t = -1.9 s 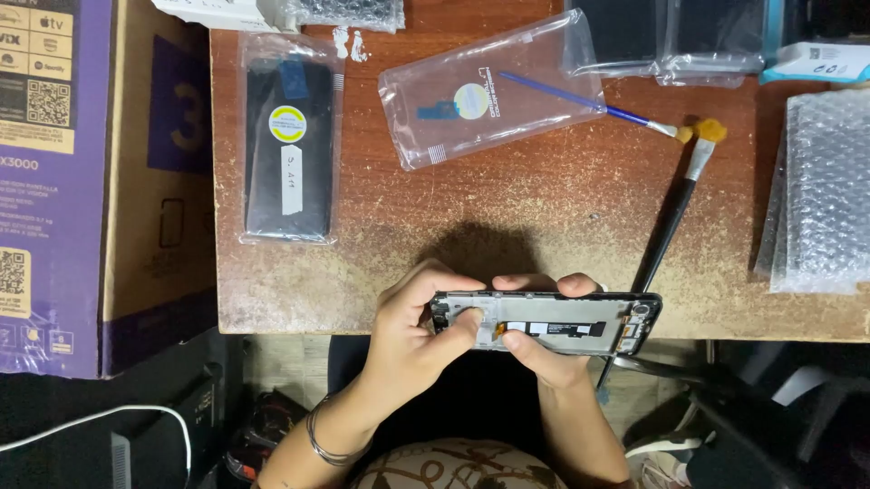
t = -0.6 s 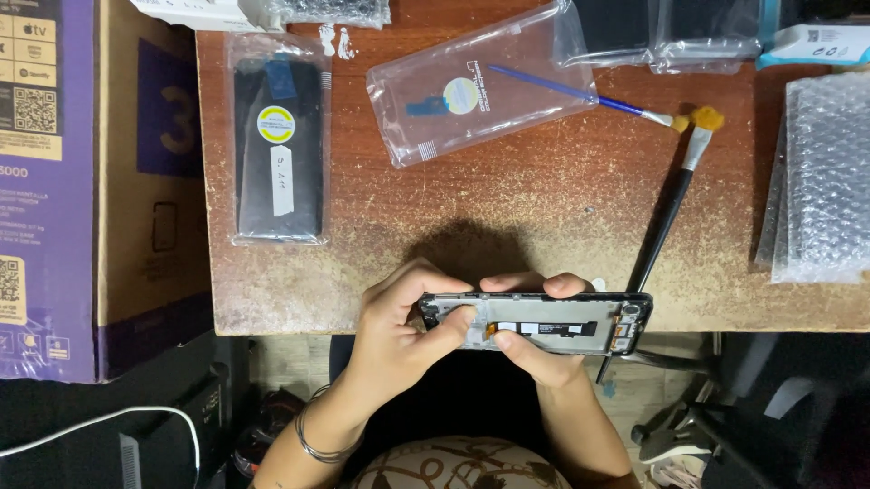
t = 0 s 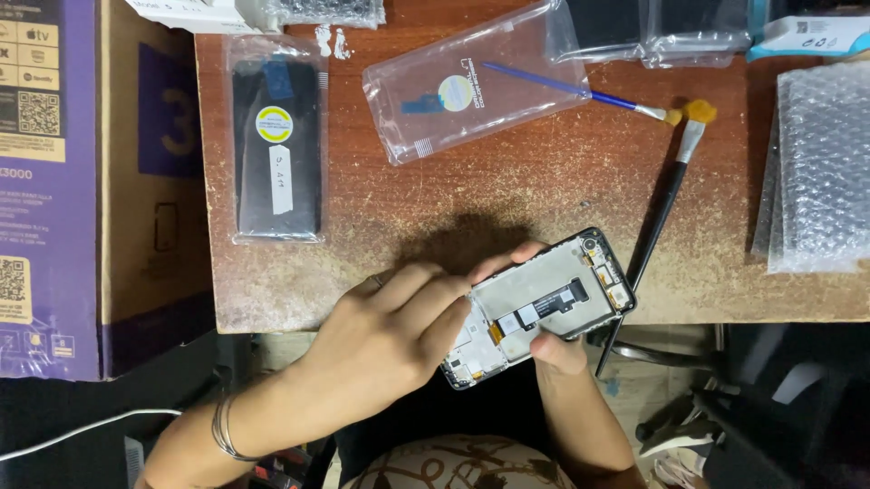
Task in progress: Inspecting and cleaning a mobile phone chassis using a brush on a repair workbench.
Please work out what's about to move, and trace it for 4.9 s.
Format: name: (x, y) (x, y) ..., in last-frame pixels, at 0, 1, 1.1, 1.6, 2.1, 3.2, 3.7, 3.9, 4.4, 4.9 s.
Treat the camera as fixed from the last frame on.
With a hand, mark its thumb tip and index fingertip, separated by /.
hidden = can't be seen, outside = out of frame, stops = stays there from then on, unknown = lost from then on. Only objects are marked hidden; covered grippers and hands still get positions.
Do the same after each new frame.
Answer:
left hand: (459, 305)/(456, 299) (479, 313)/(498, 272) (456, 292)/(489, 270) (474, 327)/(470, 310) (474, 299)/(481, 284) (419, 332)/(430, 311) (452, 319)/(461, 305) (450, 316)/(456, 303) (451, 311)/(454, 306) (451, 311)/(452, 310)
right hand: (535, 345)/(517, 261) (531, 335)/(499, 266) (533, 322)/(507, 258) (530, 317)/(503, 255) (519, 310)/(506, 246) (527, 340)/(521, 269) (515, 341)/(518, 276) (507, 341)/(515, 277) (506, 337)/(514, 282) (505, 331)/(518, 282)

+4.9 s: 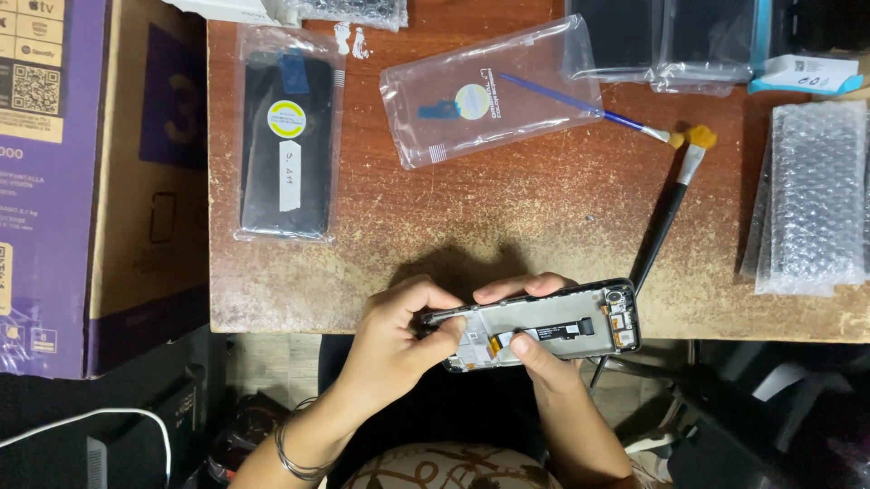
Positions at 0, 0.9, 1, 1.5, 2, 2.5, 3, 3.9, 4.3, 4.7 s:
silver and black phone chassis: (530, 325) (529, 328) (531, 329) (542, 326) (530, 314) (536, 313) (545, 310) (546, 310) (548, 310) (540, 310)
left hand: (459, 319)/(460, 318) (452, 325)/(456, 322) (454, 324)/(458, 321) (459, 322)/(459, 323) (460, 333)/(449, 312) (450, 334)/(477, 286) (453, 342)/(470, 318) (452, 332)/(460, 324) (459, 342)/(476, 316) (462, 333)/(459, 338)
right hand: (515, 341)/(530, 293) (515, 343)/(523, 299) (516, 342)/(526, 299) (524, 340)/(533, 289) (563, 319)/(486, 272) (566, 309)/(492, 272) (563, 305)/(497, 272) (558, 305)/(501, 270) (563, 302)/(505, 264) (554, 303)/(498, 268)

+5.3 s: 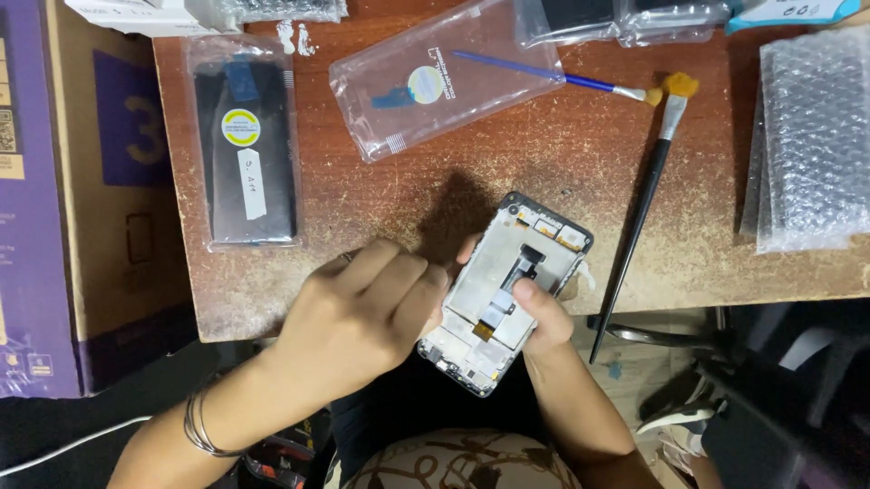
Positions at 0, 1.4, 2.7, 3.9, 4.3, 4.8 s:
silver and black phone chassis: (507, 293) (516, 297) (447, 295) (465, 287) stops
left hand: (433, 269)/(427, 284) (432, 378)/(423, 367) (391, 242)/(399, 207) (445, 280)/(446, 249) (444, 279)/(444, 246) (436, 272)/(440, 248)
right hand: (520, 286)/(467, 255) (552, 295)/(498, 253) (457, 310)/(456, 268) unknown

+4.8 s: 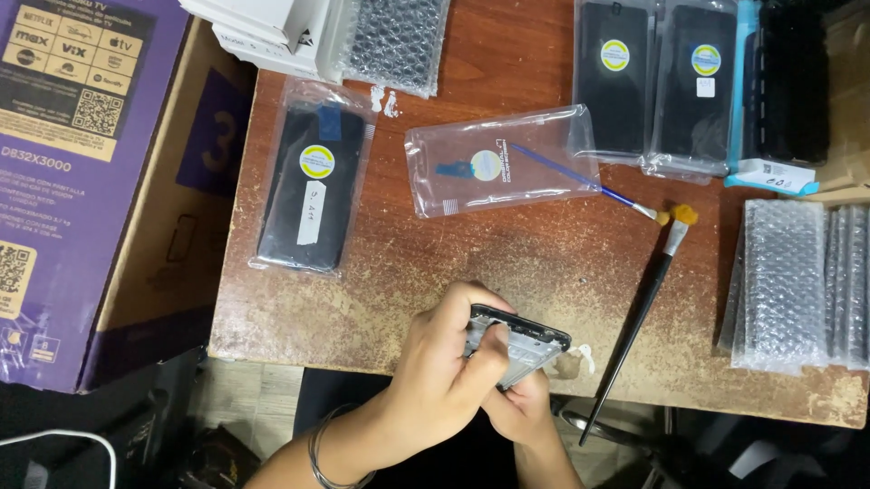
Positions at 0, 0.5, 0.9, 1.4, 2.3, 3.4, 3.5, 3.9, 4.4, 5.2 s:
silver and black phone chassis: (517, 349) (515, 348) (516, 354) (515, 357) (504, 353) (494, 353) (497, 362) (500, 375) stops
left hand: (497, 334)/(501, 312) (494, 337)/(497, 315) (493, 337)/(497, 316) (498, 337)/(495, 318) (484, 339)/(493, 296) (477, 388)/(486, 347) (481, 399)/(492, 355) (490, 409)/(489, 363) (489, 409)/(490, 362) (492, 412)/(495, 372)

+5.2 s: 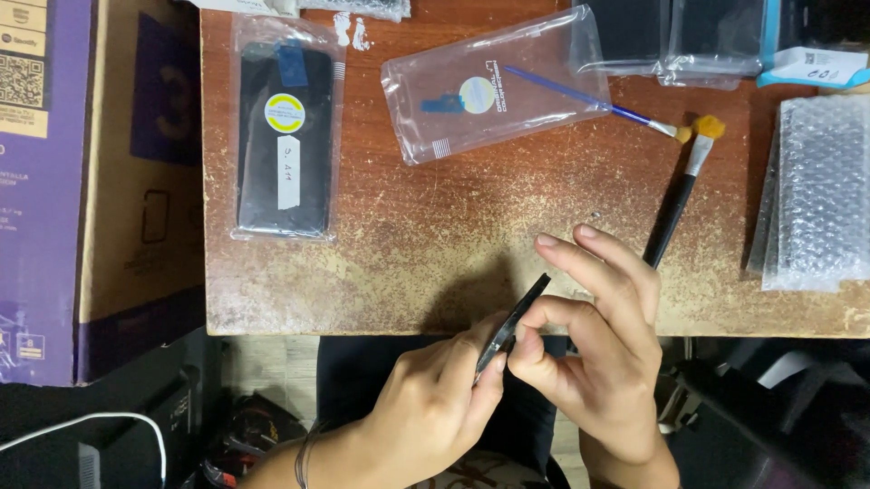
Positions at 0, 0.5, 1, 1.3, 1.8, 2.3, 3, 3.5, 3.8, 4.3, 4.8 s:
silver and black phone chassis: (510, 325) (491, 317) (497, 319) (473, 308) (463, 355) (459, 359) (470, 363) (489, 371) (481, 367) (478, 352) (496, 362)
left hand: (500, 363)/(500, 321) (481, 354)/(482, 315) (489, 355)/(493, 314) (465, 344)/(465, 315) (449, 345)/(470, 316) (442, 344)/(463, 326) (449, 347)/(470, 315) (476, 363)/(497, 336) (475, 355)/(482, 329) (475, 385)/(488, 302) (476, 383)/(496, 308)
right hand: (519, 329)/(525, 321) (528, 333)/(534, 310) (517, 325)/(515, 312) (503, 361)/(506, 346) (537, 424)/(544, 407) (509, 446)/(514, 428) (549, 375)/(565, 333) (503, 356)/(522, 310) (507, 354)/(519, 311) (517, 319)/(515, 298) (521, 323)/(526, 313)

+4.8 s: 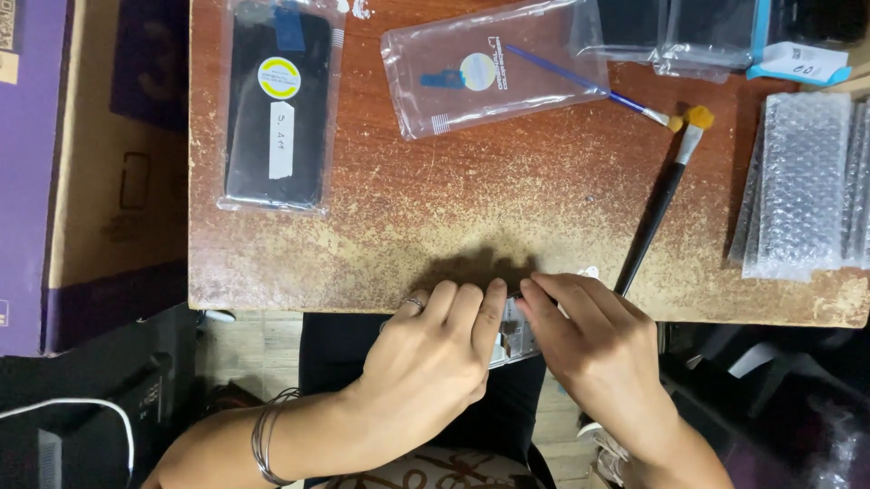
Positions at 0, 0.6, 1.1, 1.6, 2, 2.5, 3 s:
silver and black phone chassis: (495, 336) (492, 348) (491, 353) (485, 348) (479, 329) (491, 335) (522, 315)
left hand: (472, 358)/(496, 282) (481, 385)/(492, 291) (476, 390)/(490, 296) (477, 383)/(481, 291) (480, 367)/(472, 274) (501, 372)/(484, 283) (478, 331)/(492, 273)
right hand: (521, 297)/(528, 287) (517, 310)/(524, 295) (513, 320)/(523, 304) (509, 312)/(516, 299) (532, 303)/(530, 284) (610, 416)/(589, 421) (590, 374)/(628, 327)

